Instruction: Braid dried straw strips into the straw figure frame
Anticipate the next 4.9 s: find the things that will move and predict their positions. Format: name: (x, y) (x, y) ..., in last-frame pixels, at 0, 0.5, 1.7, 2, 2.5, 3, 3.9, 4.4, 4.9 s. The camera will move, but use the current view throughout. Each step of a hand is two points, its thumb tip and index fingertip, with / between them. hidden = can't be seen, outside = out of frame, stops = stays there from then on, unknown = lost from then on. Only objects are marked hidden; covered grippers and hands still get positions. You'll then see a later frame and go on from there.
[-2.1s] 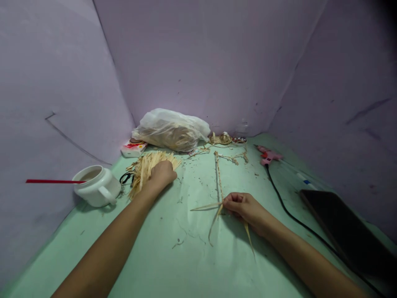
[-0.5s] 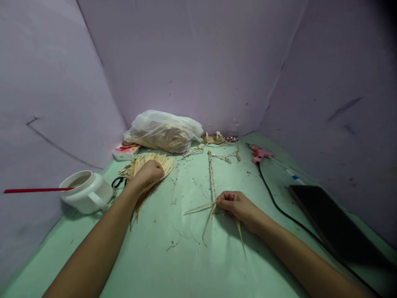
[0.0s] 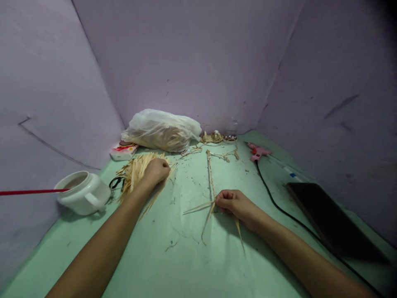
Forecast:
long dried straw strip: (153, 189) (156, 186) (225, 242) (230, 244) (248, 254) (248, 247) (240, 253) (255, 246) (247, 255)
left hand: (167, 171)/(168, 171) (170, 168)/(168, 170) (213, 208)/(212, 198) (213, 207)/(213, 206) (215, 205)/(214, 208) (215, 200)/(213, 204) (216, 199)/(214, 203) (211, 199)/(212, 205) (224, 232)/(226, 222)

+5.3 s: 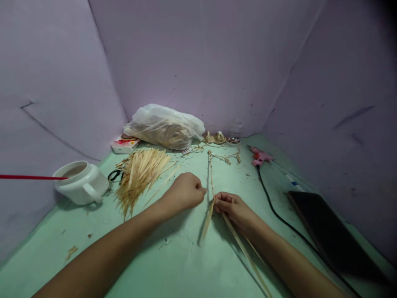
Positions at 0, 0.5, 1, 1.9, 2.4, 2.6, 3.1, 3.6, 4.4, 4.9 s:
long dried straw strip: (245, 252) (248, 242) hidden hidden (284, 233) hidden hidden hidden (269, 225) (260, 211)
left hand: (206, 193)/(203, 200) (211, 205)/(209, 205) (210, 204)/(209, 207) (217, 207)/(214, 207) (217, 206)/(212, 209) (212, 206)/(209, 210) (212, 222)/(213, 217) (213, 196)/(211, 202) (210, 208)/(209, 210) (212, 209)/(211, 211)
right hand: (212, 202)/(217, 207) (212, 202)/(215, 206) (217, 204)/(213, 207) (221, 202)/(228, 216) (214, 206)/(214, 211) (216, 204)/(218, 210) (215, 204)/(217, 206) (213, 204)/(218, 207) (220, 207)/(216, 209) (218, 216)/(215, 220)

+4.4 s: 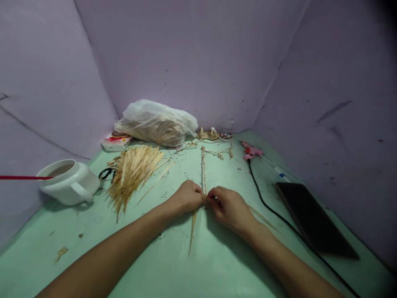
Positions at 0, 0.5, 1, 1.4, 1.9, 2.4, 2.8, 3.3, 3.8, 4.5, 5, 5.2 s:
long dried straw strip: (258, 214) (250, 202) (205, 252) (199, 257) (195, 258) (194, 254) (196, 256) (187, 257) (190, 257) (185, 257) (180, 275) (219, 256)
left hand: (203, 202)/(202, 204) (205, 203)/(204, 204) (208, 201)/(205, 201) (202, 203)/(204, 204) (203, 206)/(203, 211) (204, 193)/(203, 196) (209, 204)/(208, 207) (206, 205)/(205, 207) (208, 206)/(208, 205) (202, 207)/(203, 212) (209, 218)/(209, 225) (203, 201)/(202, 204)
right hand: (212, 200)/(209, 203) (211, 209)/(208, 213) (212, 234)/(218, 245) (205, 199)/(205, 203) (207, 203)/(210, 203) (208, 201)/(211, 203) (208, 200)/(210, 203) (213, 205)/(212, 210) (208, 217)/(210, 225) (208, 203)/(211, 206) stops

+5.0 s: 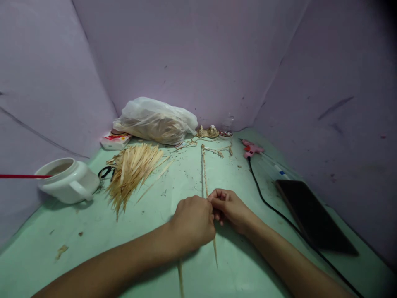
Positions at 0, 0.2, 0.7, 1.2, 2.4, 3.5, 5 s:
long dried straw strip: (180, 272) (218, 253) (219, 253) (224, 261) (217, 254) (218, 257) hidden
left hand: (209, 216)/(209, 223) (203, 199)/(202, 201) (208, 206)/(211, 207) (203, 205)/(204, 207) (207, 206)/(207, 207) (210, 214)/(206, 219) (205, 207)/(207, 209)
right hand: (206, 200)/(210, 203) (207, 200)/(211, 203) (205, 199)/(209, 202) (213, 203)/(210, 206) (205, 203)/(205, 203) (208, 202)/(210, 201) (211, 211)/(211, 217)

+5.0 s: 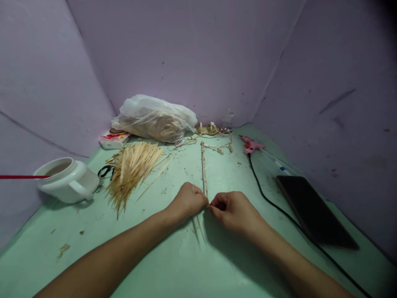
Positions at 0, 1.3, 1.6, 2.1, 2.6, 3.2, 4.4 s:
long dried straw strip: hidden (184, 262) (165, 276) (171, 239) (170, 235) (170, 235) hidden
long dried straw strip: (153, 181) (153, 181) (153, 181) (153, 181) (153, 181) (153, 181) (180, 169)
left hand: (205, 204)/(207, 206) (208, 210)/(207, 216) (215, 217)/(211, 224) (208, 205)/(207, 208) stops
right hand: (211, 209)/(211, 214) (207, 202)/(212, 201) (208, 202)/(212, 202) (208, 203)/(210, 202) (208, 205)/(210, 203) (212, 203)/(213, 207) (178, 151)/(181, 153)

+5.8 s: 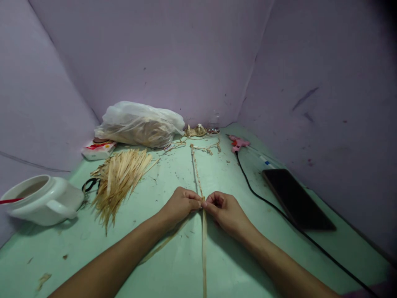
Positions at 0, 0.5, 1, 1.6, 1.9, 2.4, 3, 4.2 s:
long dried straw strip: (163, 243) (170, 237) (179, 249) (181, 249) (180, 248) (180, 249) (179, 249) hidden
long dried straw strip: (205, 252) (206, 253) (207, 255) (201, 253) (199, 251) (199, 252) (193, 252) hidden
right hand: (202, 203)/(207, 207) (206, 206)/(205, 209) (205, 215)/(201, 219) (205, 206)/(202, 204) (204, 204)/(202, 205) (198, 203)/(209, 209) (219, 184)/(215, 182) (200, 201)/(204, 203)

